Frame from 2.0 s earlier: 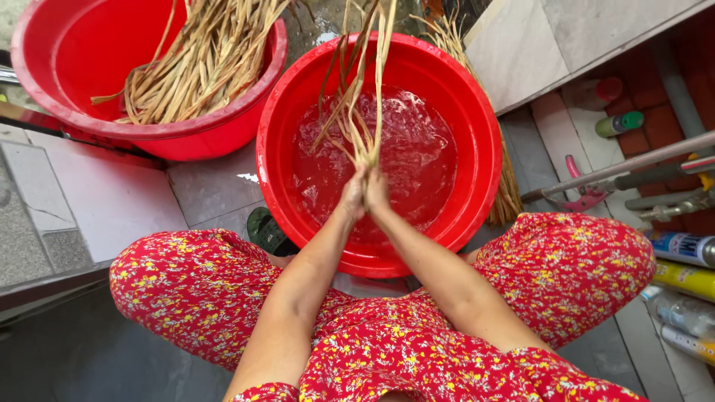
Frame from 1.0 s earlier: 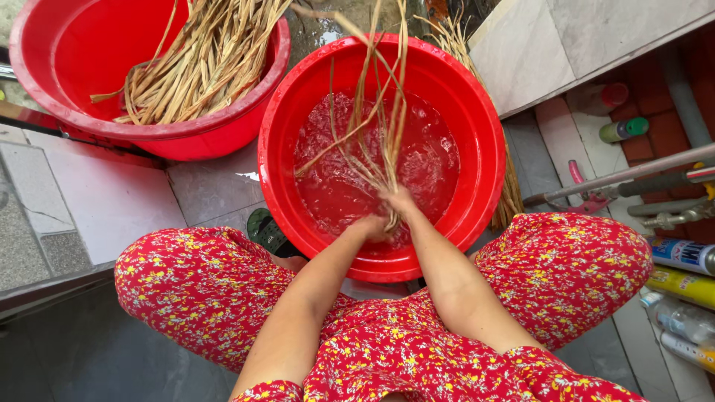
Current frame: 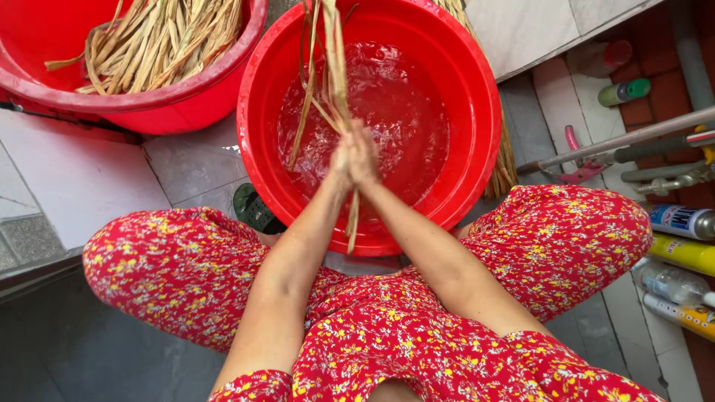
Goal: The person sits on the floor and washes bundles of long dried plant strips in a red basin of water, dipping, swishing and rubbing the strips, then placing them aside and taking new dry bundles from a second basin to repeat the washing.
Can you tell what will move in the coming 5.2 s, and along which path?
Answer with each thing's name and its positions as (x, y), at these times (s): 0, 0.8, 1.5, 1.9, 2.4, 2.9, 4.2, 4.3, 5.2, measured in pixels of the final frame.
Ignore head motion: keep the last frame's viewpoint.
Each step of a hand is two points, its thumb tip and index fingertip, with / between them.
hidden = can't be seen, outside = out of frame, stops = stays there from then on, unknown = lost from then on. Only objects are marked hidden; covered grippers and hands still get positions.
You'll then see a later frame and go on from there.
bundle of long dried plant strips: (340, 106) (365, 133) (340, 119) (394, 127) (385, 120) (309, 111) (337, 145) (337, 148) (339, 152)
left hand: (352, 117)/(372, 120) (343, 142)/(337, 133) (350, 141)/(345, 135) (402, 186)/(392, 178) (372, 138)/(373, 131) (305, 66)/(318, 62) (340, 154)/(334, 152) (342, 158)/(340, 157) (354, 178)/(352, 180)
right hand: (350, 121)/(339, 127) (353, 146)/(366, 127) (357, 132)/(359, 130) (379, 137)/(376, 136) (444, 84)/(433, 82) (418, 78)/(398, 83) (343, 172)/(341, 163) (342, 176)/(341, 168) (337, 198)/(334, 194)

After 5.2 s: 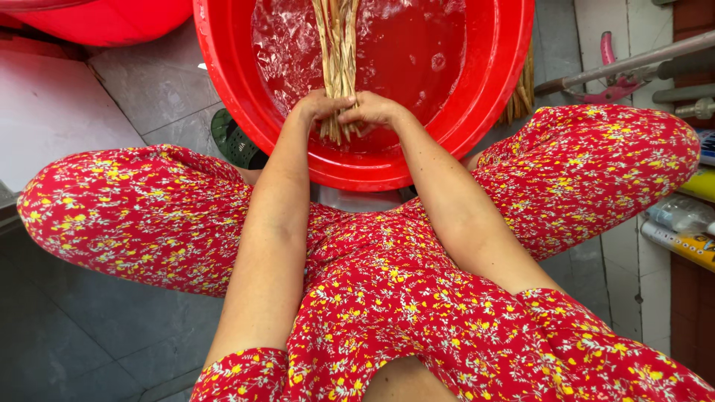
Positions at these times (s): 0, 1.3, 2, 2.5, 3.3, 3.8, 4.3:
bundle of long dried plant strips: (338, 61) (339, 51) (336, 28) (359, 19) outside (385, 28) (366, 5)
left hand: (355, 94)/(352, 97) (346, 108)/(340, 97) (331, 107)/(328, 94) (371, 110)/(355, 117) (335, 65)/(337, 83) (315, 95)/(325, 100) (358, 107)/(355, 123)
right hand: (336, 117)/(332, 113) (400, 40)/(399, 36) (384, 64)/(387, 62) (339, 52)/(339, 52) (305, 11)/(286, 12) outside (352, 6)/(347, 6)

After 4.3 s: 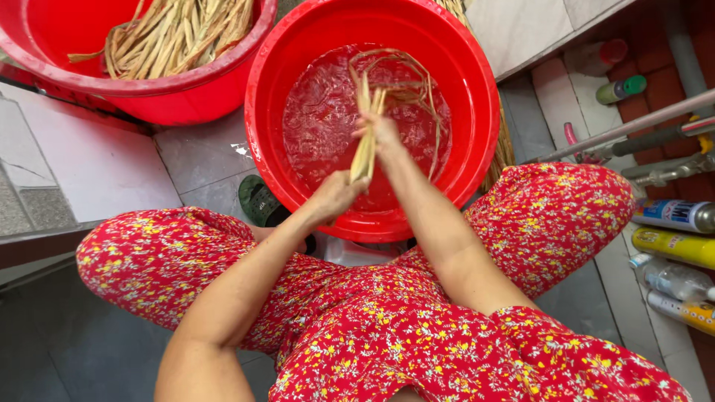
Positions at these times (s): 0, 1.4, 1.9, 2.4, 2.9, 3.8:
bundle of long dried plant strips: (371, 106) (354, 96) (380, 134) (322, 105) (311, 126) (350, 137)
left hand: (363, 178)/(360, 191) (313, 142)/(318, 152) (363, 203)/(361, 212) (339, 152)/(336, 141) (317, 177)/(305, 180) (352, 173)/(349, 184)
right hand: (360, 107)/(357, 107) (451, 79)/(439, 89) (369, 112)/(369, 110) (359, 135)/(359, 125) (376, 161)/(381, 162) (342, 180)/(338, 176)

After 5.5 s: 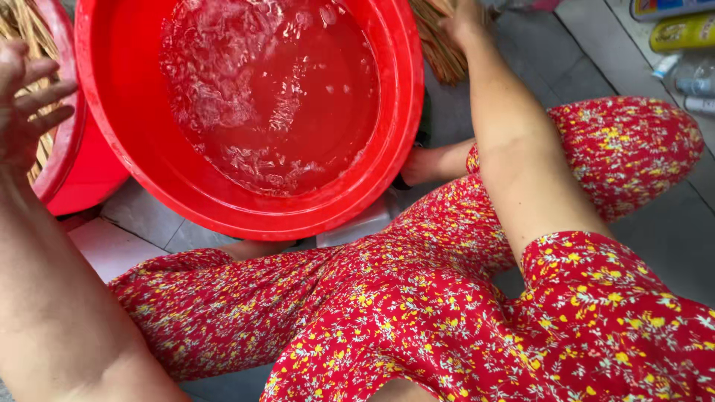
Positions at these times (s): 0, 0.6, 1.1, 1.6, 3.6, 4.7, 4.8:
bundle of long dried plant strips: hidden hidden hidden (101, 88) hidden hidden (270, 70)
right hand: (429, 20)/(447, 1) outside outside outside outside outside outside

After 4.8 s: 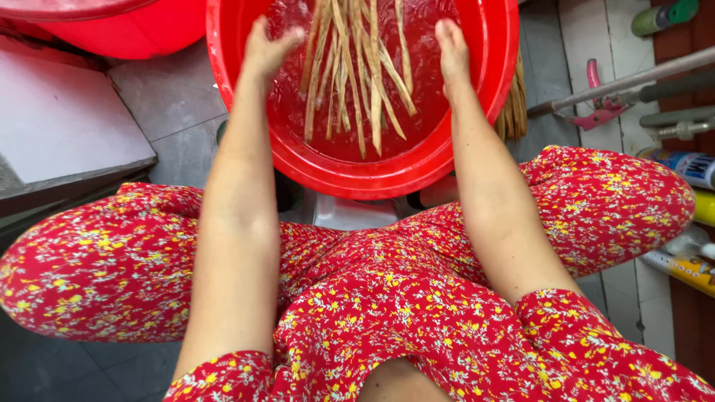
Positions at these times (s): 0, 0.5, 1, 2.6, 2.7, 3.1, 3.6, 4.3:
bundle of long dried plant strips: (355, 61) (352, 76) (340, 16) (336, 39) (341, 40) (332, 34) (336, 27) (354, 35)
left hand: (315, 29)/(264, 1) (354, 109)/(331, 120) (358, 70)/(376, 79) (343, 133)/(335, 96) (346, 74)/(382, 82) (347, 63)/(376, 75) (346, 103)/(338, 78) (375, 115)/(359, 103)
right hand: (435, 11)/(446, 3) (363, 97)/(365, 105) (354, 73)/(353, 80) (315, 89)/(330, 69) (342, 87)/(336, 109) (324, 91)/(319, 95) (318, 77)/(318, 66) (373, 61)/(379, 64)

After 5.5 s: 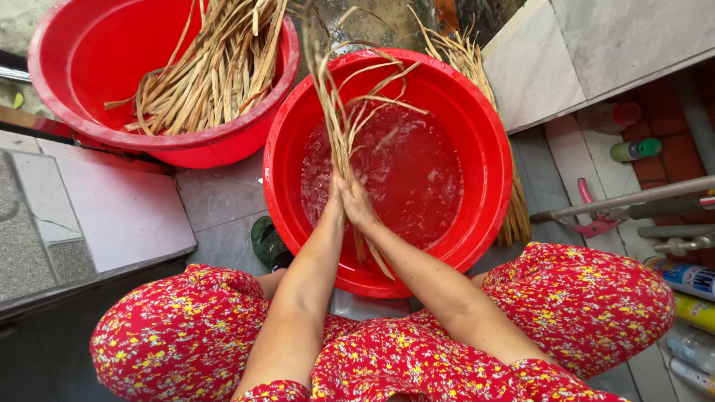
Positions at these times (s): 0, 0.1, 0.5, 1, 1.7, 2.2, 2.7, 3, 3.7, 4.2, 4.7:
bundle of long dried plant strips: (341, 145) (354, 139) (347, 148) (372, 162) (389, 169) (373, 141) (369, 147) (356, 151) (412, 209) (374, 180) (378, 183)
left hand: (337, 148)/(364, 155) (357, 153)/(381, 161) (340, 149)/(364, 155) (388, 184)/(381, 177) (372, 163)/(397, 180) (366, 133)/(389, 134) (371, 133)/(390, 143) (364, 135)/(369, 138) (409, 226)/(406, 198) (370, 131)/(397, 133) (370, 132)/(390, 134)
right hand: (339, 173)/(343, 155) (360, 164)/(357, 172) (347, 170)/(348, 157) (387, 152)/(373, 170) (377, 162)/(374, 161) (377, 135)/(383, 120) (382, 139)/(379, 123) (370, 147)/(379, 133) (415, 174)/(408, 177) (381, 133)/(386, 115) (380, 135)/(384, 113)

